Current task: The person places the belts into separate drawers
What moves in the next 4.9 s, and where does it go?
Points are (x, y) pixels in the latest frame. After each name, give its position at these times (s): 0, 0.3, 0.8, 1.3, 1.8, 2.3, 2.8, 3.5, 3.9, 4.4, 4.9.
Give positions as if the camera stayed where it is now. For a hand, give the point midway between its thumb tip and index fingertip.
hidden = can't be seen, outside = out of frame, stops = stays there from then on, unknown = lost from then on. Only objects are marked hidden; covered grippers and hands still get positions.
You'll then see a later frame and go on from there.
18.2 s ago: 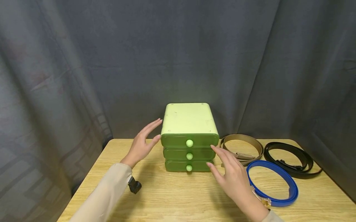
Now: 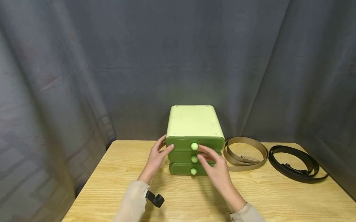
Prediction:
green drawer with round knob: (192, 157) (192, 157) (194, 157) (193, 158) (194, 158) (194, 159) (194, 163) (195, 167) (195, 170) stops
right hand: (200, 153) (200, 158) (198, 162) (195, 162) (196, 164) (196, 165) (196, 170) (196, 179) (196, 186) (195, 191) (196, 193)

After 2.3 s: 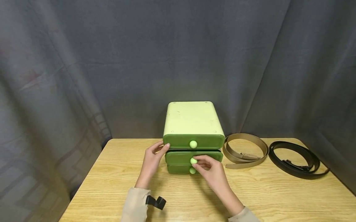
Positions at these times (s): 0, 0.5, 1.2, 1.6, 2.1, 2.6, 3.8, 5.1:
green drawer with round knob: (193, 158) (193, 162) (194, 166) (194, 169) (194, 172) stops
right hand: (195, 164) (195, 170) (195, 179) (195, 186) (195, 191) (195, 194) (240, 181) (251, 157)

